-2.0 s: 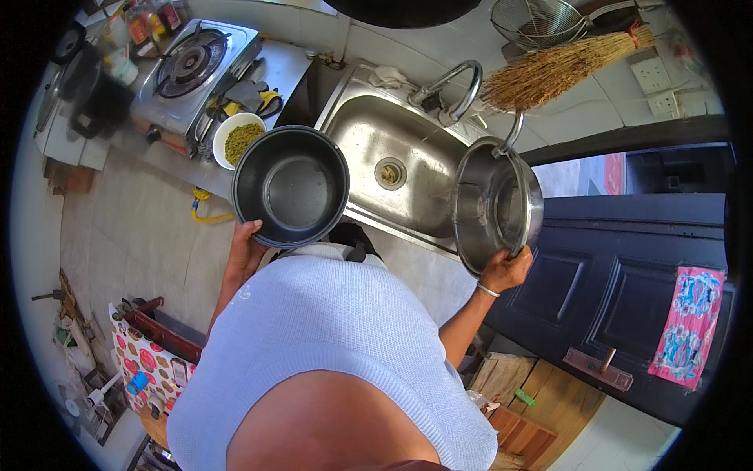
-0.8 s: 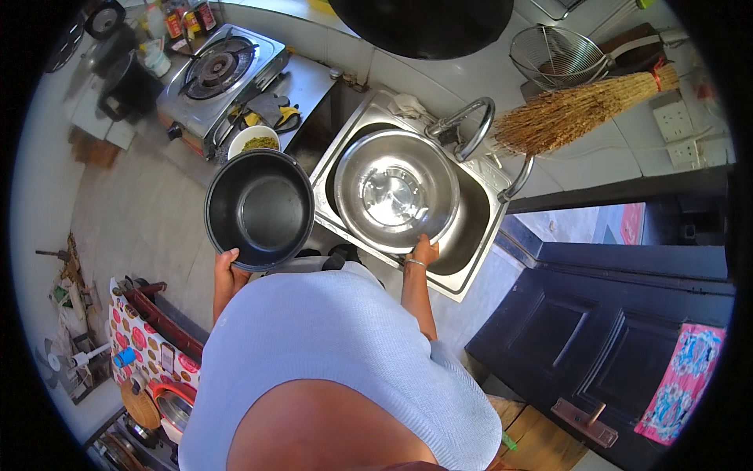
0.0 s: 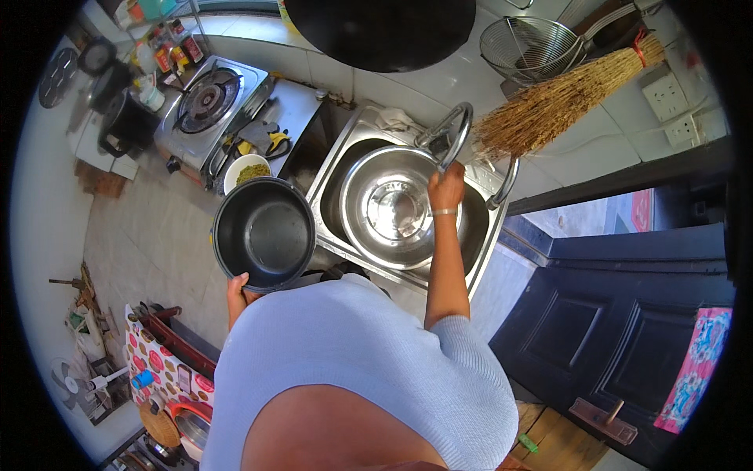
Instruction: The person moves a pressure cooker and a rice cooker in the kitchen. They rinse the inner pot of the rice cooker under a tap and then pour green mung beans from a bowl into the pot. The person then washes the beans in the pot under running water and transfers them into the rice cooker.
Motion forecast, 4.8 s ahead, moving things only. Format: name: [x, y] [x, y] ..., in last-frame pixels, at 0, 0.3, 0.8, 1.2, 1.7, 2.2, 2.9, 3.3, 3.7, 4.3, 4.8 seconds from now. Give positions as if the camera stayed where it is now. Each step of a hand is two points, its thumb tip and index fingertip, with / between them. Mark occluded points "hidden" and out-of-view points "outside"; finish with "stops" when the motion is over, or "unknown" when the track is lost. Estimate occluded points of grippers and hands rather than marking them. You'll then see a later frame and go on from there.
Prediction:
black rice cooker inner pot: [264, 234] [260, 241] [274, 226] [266, 237] [239, 268] [207, 270] [158, 260] [129, 261] [83, 231] [67, 129] [94, 82]
white bowl of mung beans: [247, 173] [247, 173] [247, 173] [247, 173] [247, 173] [247, 173] [266, 181] [205, 192] [101, 191] [81, 132] [80, 115]
chrome gooseneck faucet: [455, 125] [450, 126] [450, 126] [455, 122] [454, 123] [427, 125] [427, 125] [427, 125] [427, 125] [427, 125] hidden
left hand: [241, 276]/[249, 266] [242, 285]/[241, 269] [252, 268]/[261, 254] [249, 283]/[253, 263] [237, 311]/[235, 291] [207, 306]/[211, 294] [161, 296]/[161, 284] [138, 292]/[141, 286] [88, 259]/[93, 253] [64, 148]/[70, 145] [89, 92]/[95, 90]
right hand: [435, 178]/[448, 167] [373, 235]/[380, 224] [389, 259]/[397, 246] [429, 137]/[439, 120] [440, 164]/[447, 148] [354, 245]/[354, 242] [287, 198]/[287, 193] [237, 212]/[240, 204] [125, 202]/[129, 202] [93, 146]/[99, 141] [90, 133]/[99, 127]

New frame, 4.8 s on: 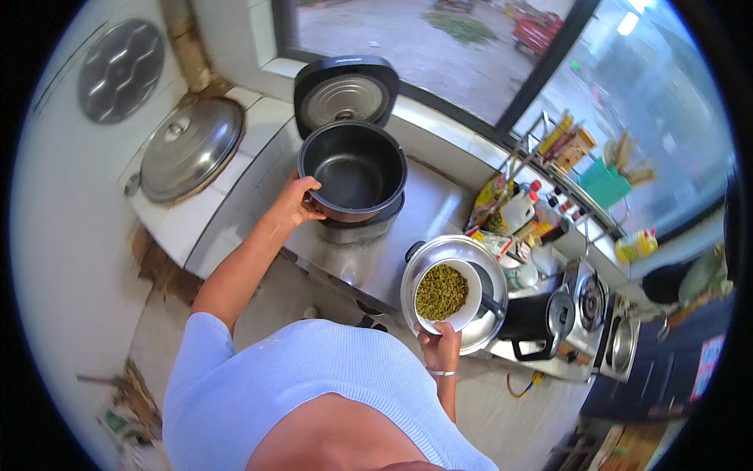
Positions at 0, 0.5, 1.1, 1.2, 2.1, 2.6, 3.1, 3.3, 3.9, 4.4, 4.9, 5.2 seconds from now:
black rice cooker inner pot: [352, 170] [356, 167] [346, 168] [349, 174] [344, 181] [343, 184] [387, 197] stops
white bowl of mung beans: [447, 294] [432, 292] [448, 290] [450, 291] [446, 278] [443, 276] [444, 277] [444, 276] [446, 274] [442, 271] [440, 272] [436, 265]
left hand: [317, 181]/[318, 179] [327, 165]/[329, 169] [317, 154]/[317, 162] [316, 158]/[315, 161] [307, 179]/[301, 170] [315, 167]/[312, 157] [350, 226]/[352, 214] [348, 235]/[350, 224] [415, 261]/[415, 243] unknown
right hand: [437, 325]/[437, 308] [409, 317]/[412, 304] [422, 315]/[427, 301] [424, 318]/[430, 305] [429, 312]/[432, 298] [428, 311]/[429, 295] [424, 307]/[426, 293] [424, 306]/[426, 292] [429, 308]/[427, 294] [448, 301]/[434, 291] [472, 310]/[476, 304] [414, 267]/[425, 244]

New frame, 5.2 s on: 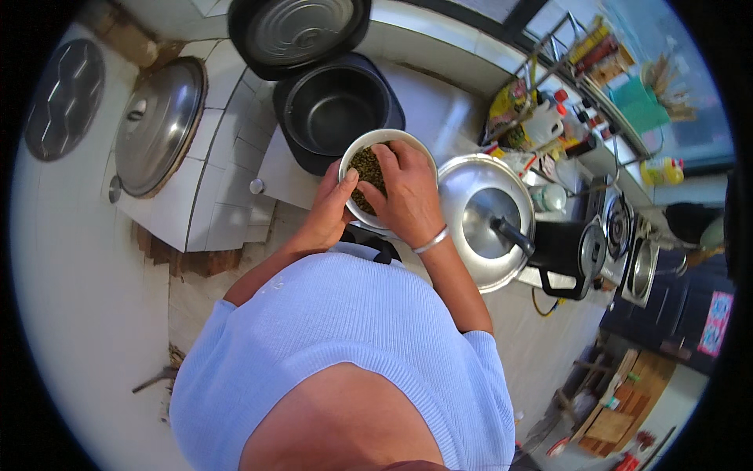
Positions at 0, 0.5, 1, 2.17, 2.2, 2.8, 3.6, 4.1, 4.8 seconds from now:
white bowl of mung beans: [386, 177] [290, 117] [263, 105] [297, 123] [308, 126] [497, 360] [612, 363] [657, 298] [659, 263]
left hand: [351, 167]/[360, 158] [262, 127]/[270, 124] [242, 116]/[245, 117] [257, 120]/[288, 120] [265, 123]/[296, 125] [496, 341]/[504, 336] [618, 350]/[613, 349] [660, 292]/[656, 289] [659, 262]/[653, 256]
right hand: [367, 182]/[375, 151] [284, 152]/[283, 143] [273, 131]/[275, 126] [283, 137]/[287, 133] [290, 142]/[294, 138] [504, 356]/[505, 361] [604, 418]/[603, 418] [607, 396]/[606, 398] [627, 362]/[625, 365]

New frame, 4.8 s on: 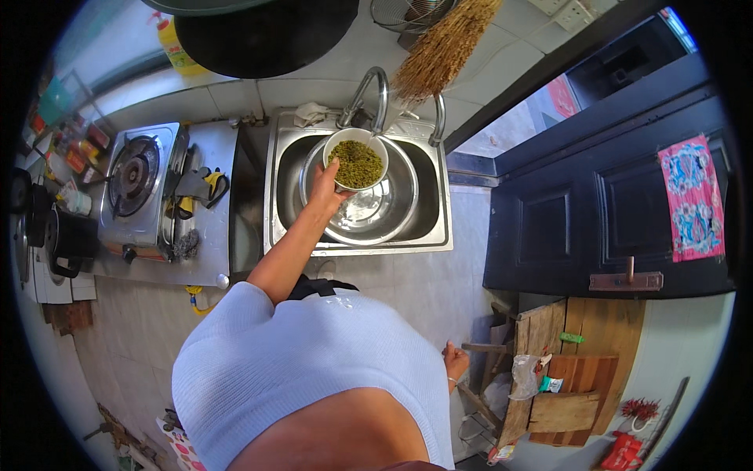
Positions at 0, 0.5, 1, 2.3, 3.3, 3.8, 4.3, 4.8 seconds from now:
white bowl of mung beans: [355, 160] [360, 163] [352, 164] [337, 173] [336, 178] [337, 184] [276, 260] [217, 343]
left hand: [336, 159]/[332, 156] [340, 163]/[338, 159] [330, 166]/[330, 162] [316, 179]/[327, 172] [317, 186]/[316, 180] [312, 194]/[320, 183] [253, 279]/[263, 260] [205, 365]/[204, 346]
right hand: [447, 345]/[446, 351] [458, 308]/[461, 318] [460, 286]/[460, 289] [464, 271]/[462, 270] [465, 238]/[470, 246] [454, 223]/[456, 226] [386, 213]/[386, 217] [279, 278]/[291, 290]

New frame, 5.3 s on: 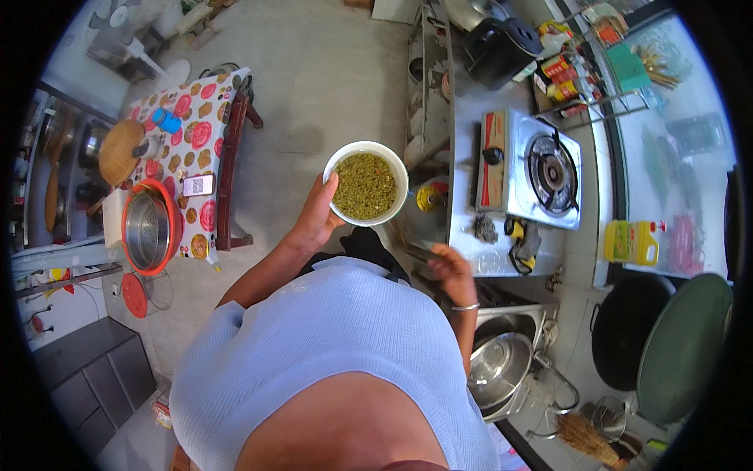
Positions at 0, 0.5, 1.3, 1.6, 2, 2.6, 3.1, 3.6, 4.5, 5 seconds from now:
white bowl of mung beans: [365, 184] [371, 84] outside outside outside [433, 104] [459, 215] [472, 245] [462, 289] [464, 304]
left hand: [335, 173]/[350, 167] [339, 71]/[353, 76] outside outside outside [440, 77]/[441, 100] [469, 189]/[465, 206] [475, 225]/[473, 234] [460, 287]/[458, 280] [462, 305]/[460, 294]
right hand: [434, 264]/[434, 249] [435, 144]/[438, 156] outside outside [453, 25]/[447, 25] [375, 207]/[374, 199] [360, 365]/[360, 358] [420, 400]/[418, 395] [452, 385]/[451, 382] [454, 387]/[456, 385]

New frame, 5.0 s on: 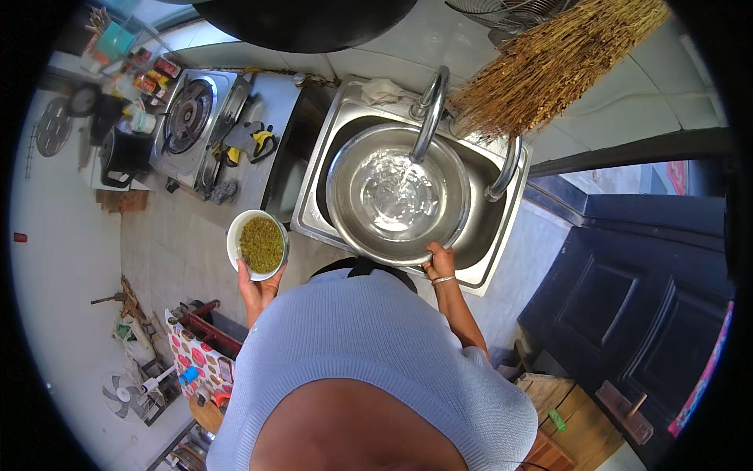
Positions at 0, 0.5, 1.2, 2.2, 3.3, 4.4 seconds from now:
stainless steel basin: [398, 193] [400, 198] [441, 284] [534, 403] hidden hidden
white bowl of mung beans: [258, 245] [265, 229] [275, 217] [393, 283] [324, 312] [277, 277]
left hand: [238, 260]/[251, 245] [242, 242]/[256, 228] [250, 226]/[264, 213] [378, 302]/[382, 278] [301, 329]/[315, 305] [256, 299]/[268, 278]
right hand: [428, 242]/[431, 236] [425, 254]/[429, 244] [430, 331]/[435, 319] [501, 400]/[502, 397] [443, 160]/[433, 167] [424, 97]/[435, 78]

